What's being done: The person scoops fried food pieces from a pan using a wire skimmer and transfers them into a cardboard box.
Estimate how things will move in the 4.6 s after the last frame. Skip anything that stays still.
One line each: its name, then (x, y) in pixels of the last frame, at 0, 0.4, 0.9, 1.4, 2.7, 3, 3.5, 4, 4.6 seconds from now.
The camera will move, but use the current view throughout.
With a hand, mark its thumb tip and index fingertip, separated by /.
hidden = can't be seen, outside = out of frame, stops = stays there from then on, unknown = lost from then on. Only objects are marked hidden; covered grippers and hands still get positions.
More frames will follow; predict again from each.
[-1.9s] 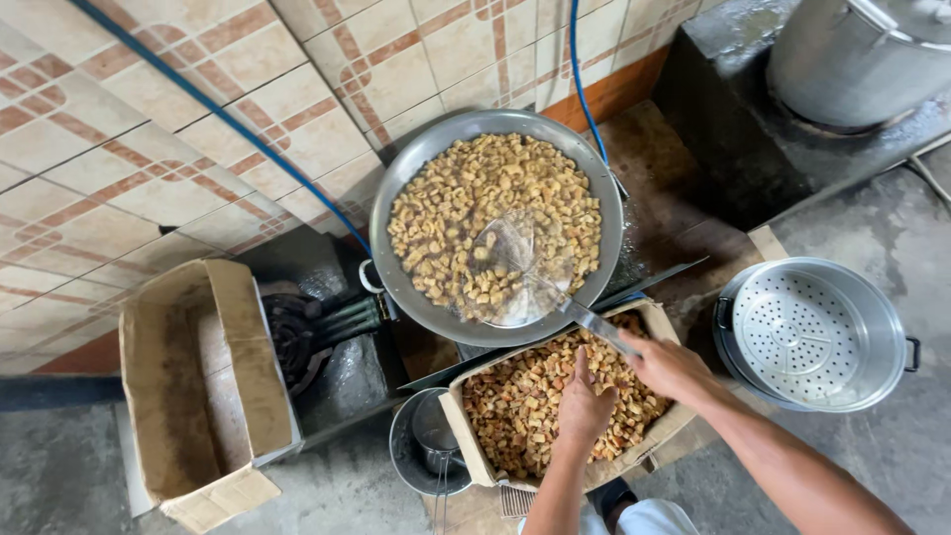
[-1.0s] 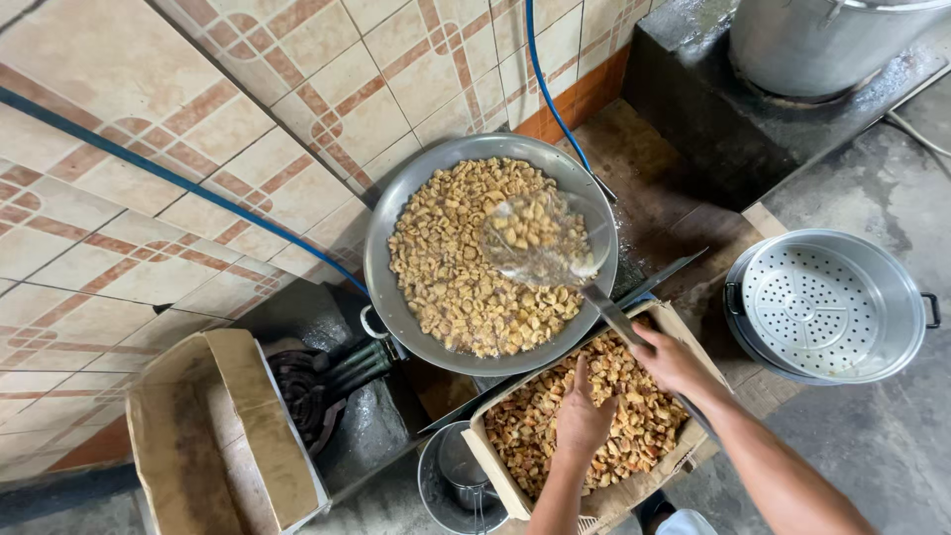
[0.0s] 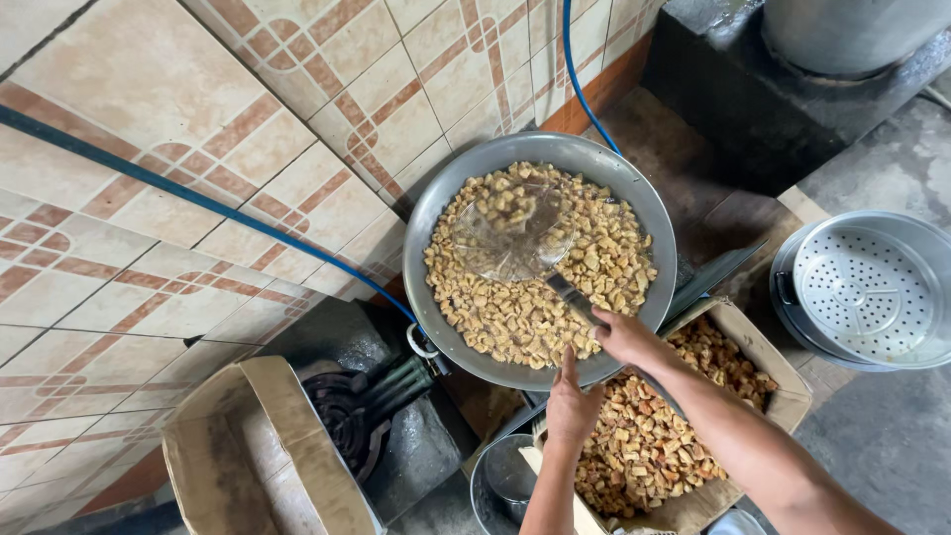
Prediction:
long-handled wire skimmer: (557, 282) (551, 310) (572, 331) (620, 327) (631, 279) (595, 270) (546, 288) (558, 321) (584, 324)
left hand: (596, 384)/(560, 340) (585, 410)/(546, 367) (613, 428)/(564, 385) (680, 413)/(625, 371) (692, 412)/(646, 368) (645, 405)/(602, 358) (602, 409)/(562, 364) (608, 416)/(565, 373) (647, 425)/(599, 383)
right hand: (598, 333)/(598, 312) (607, 360)/(601, 339) (640, 376)/(626, 348) (693, 366)/(672, 339) (673, 333)/(672, 308) (640, 323)/(641, 301) (586, 334)/(585, 312) (615, 368)/(606, 345) (651, 356)/(637, 335)

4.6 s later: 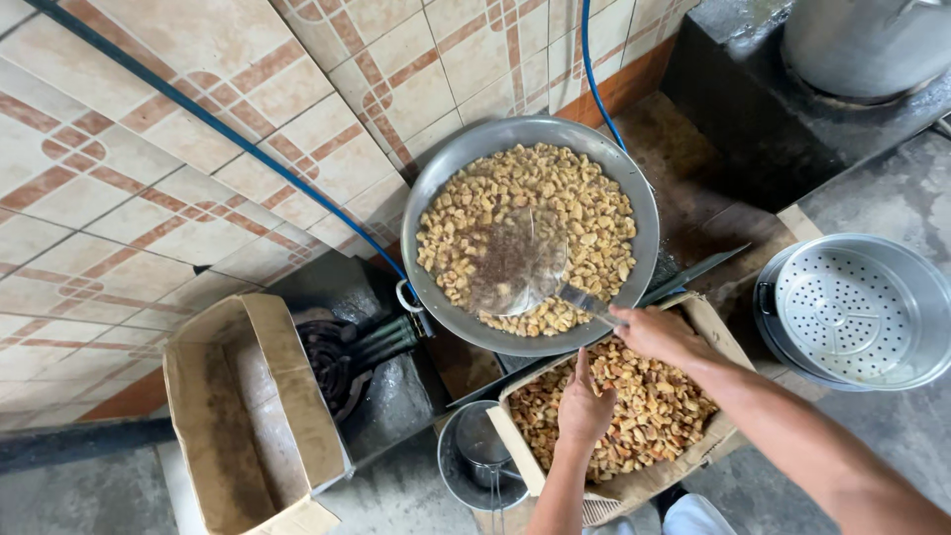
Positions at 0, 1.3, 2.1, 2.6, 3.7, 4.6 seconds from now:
long-handled wire skimmer: (571, 296) (659, 290) (602, 244) (551, 257) (600, 298) (634, 310)
left hand: (612, 392)/(575, 348) (709, 372)/(669, 329) (627, 345)/(597, 304) (587, 349)/(556, 312) (626, 392)/(578, 353) (679, 390)/(624, 353)
right hand: (628, 332)/(619, 312) (695, 346)/(693, 322) (624, 298)/(629, 281) (582, 304)/(581, 287) (667, 331)/(650, 309) (710, 383)/(707, 369)

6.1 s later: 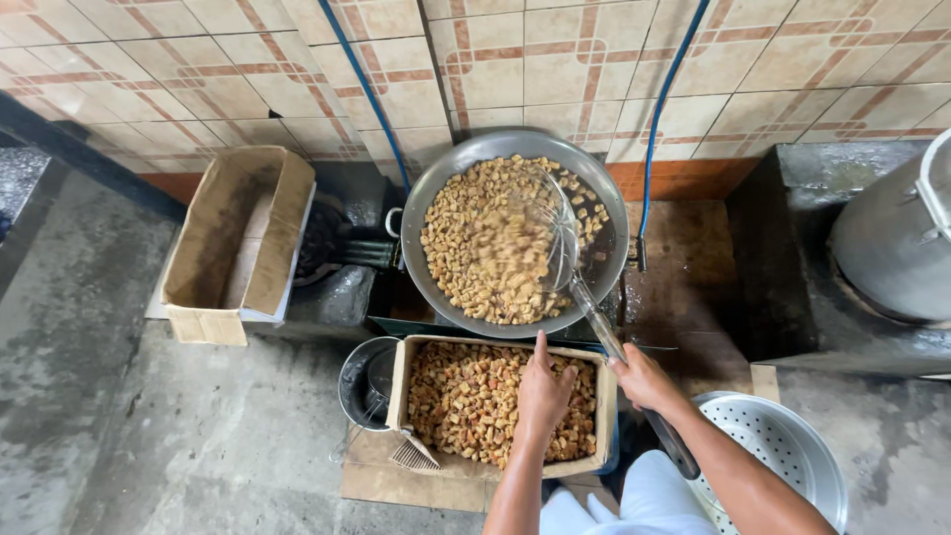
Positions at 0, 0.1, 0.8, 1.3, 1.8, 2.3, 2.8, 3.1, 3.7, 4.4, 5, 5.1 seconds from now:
long-handled wire skimmer: (581, 294) (576, 290) (610, 223) (612, 204) (616, 242) (609, 264) (592, 174) (584, 144) (592, 212) (568, 212) (535, 142) (532, 158)
left hand: (573, 369)/(534, 330) (574, 363)/(537, 325) (621, 317)/(574, 296) (626, 294)/(580, 273) (632, 307)/(586, 281) (649, 302)/(603, 282) (632, 242)/(585, 230) (620, 237)/(574, 228) (612, 288)/(564, 274) (608, 270)/(561, 264) (585, 249)/(576, 256) (588, 252)/(567, 256)
right hand: (609, 358)/(616, 361) (610, 355)/(614, 358) (660, 262)/(666, 258) (651, 236)/(653, 232) (672, 289)/(682, 292) (657, 295)/(664, 298) (662, 194)/(661, 184) (642, 156)/(634, 153) (673, 224)/(683, 220) (631, 219)/(634, 217) (577, 130)/(568, 124) (570, 149)/(562, 142)

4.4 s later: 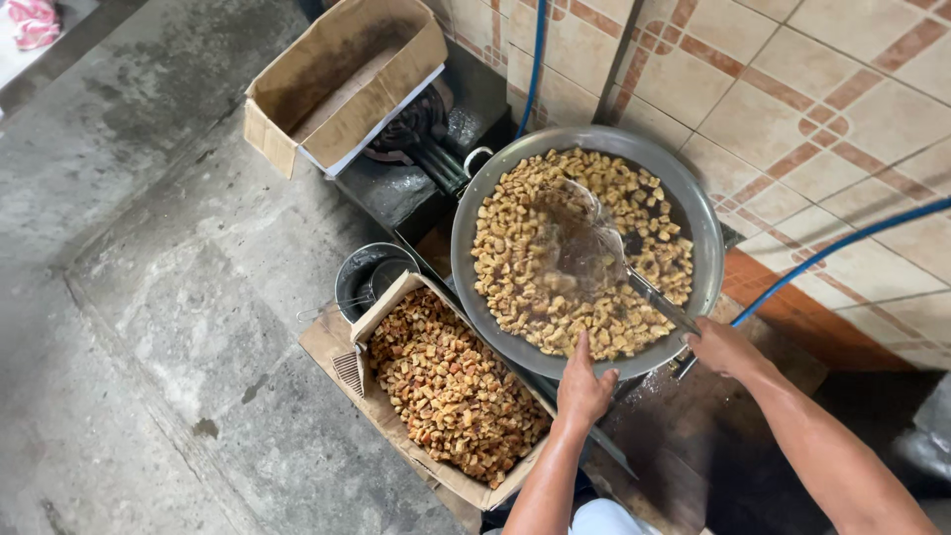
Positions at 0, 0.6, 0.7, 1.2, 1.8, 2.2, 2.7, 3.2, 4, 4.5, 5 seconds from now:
long-handled wire skimmer: (635, 279) (653, 192) (640, 204) (663, 283) (645, 326) (646, 291) (656, 339) (588, 325) (597, 350) (626, 380) (537, 337)
left hand: (613, 372)/(577, 329) (605, 340)/(594, 336) (605, 345)/(586, 330) (606, 371)/(585, 345) (631, 378)/(610, 346) (658, 371)/(635, 329) (643, 403)/(628, 352) (528, 393)/(527, 338) (532, 427)/(530, 383) (527, 450)/(530, 403) (455, 374)/(468, 340)
right hand: (688, 336)/(694, 335) (705, 213)/(702, 199) (685, 224)/(684, 211) (773, 330)/(770, 321) (688, 389)/(689, 388) (670, 369)/(680, 368) (612, 401)/(639, 403) (556, 404)/(568, 409) (571, 414)/(578, 422) (581, 440)/(580, 449) (477, 382)/(477, 386)

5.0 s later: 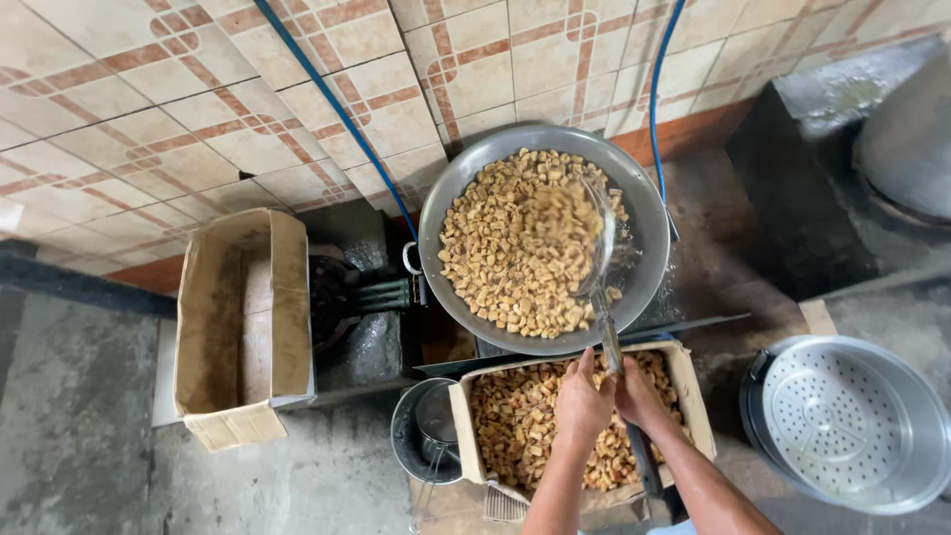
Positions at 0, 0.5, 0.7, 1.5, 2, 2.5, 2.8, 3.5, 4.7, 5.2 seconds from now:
long-handled wire skimmer: (600, 305) (564, 320) (581, 318) (597, 337) (522, 343) (507, 329) (538, 342) (543, 356) (497, 340) (518, 373)
left hand: (610, 378)/(582, 350) (578, 405)/(578, 389) (594, 428)/(601, 401) (575, 472)/(546, 414) (477, 470)/(461, 407) (494, 457)/(468, 398) (520, 463)/(507, 424) (461, 459)/(479, 436) (434, 435)/(440, 397) (407, 455)/(424, 450)
right hand: (607, 380)/(610, 382) (580, 385)/(581, 390) (596, 377)/(600, 384) (571, 406)/(586, 407) (500, 399)/(504, 405) (487, 389)/(490, 394) (514, 400)/(519, 406) (482, 414)/(496, 419) (453, 381)/(465, 386) (444, 409)/(467, 415)

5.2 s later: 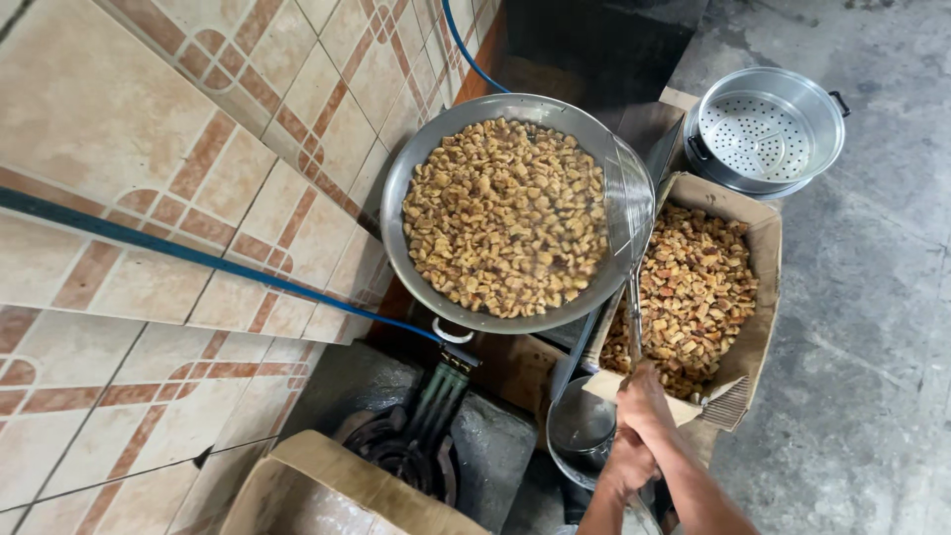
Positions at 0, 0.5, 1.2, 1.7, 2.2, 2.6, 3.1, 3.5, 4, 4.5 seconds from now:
long-handled wire skimmer: (635, 293) (548, 322) (556, 320) (624, 286) (631, 283) (645, 283) (638, 304) (652, 298) (677, 242) (684, 231)
left hand: (669, 442)/(668, 424) (551, 471)/(526, 418) (604, 431)/(562, 403) (669, 409)/(648, 389) (692, 374)/(686, 365) (697, 366)/(700, 363) (733, 416)/(704, 371) (727, 421)/(699, 376) (780, 327)/(728, 295) (780, 299)/(726, 277)
right hand: (623, 389)/(641, 369) (534, 404)/(537, 403) (559, 383)/(562, 386) (654, 373)/(658, 376) (696, 355)/(678, 371) (703, 368)/(695, 375) (716, 385)/(710, 350) (725, 372)/(715, 344) (769, 301)/(753, 274) (791, 278)/(767, 255)

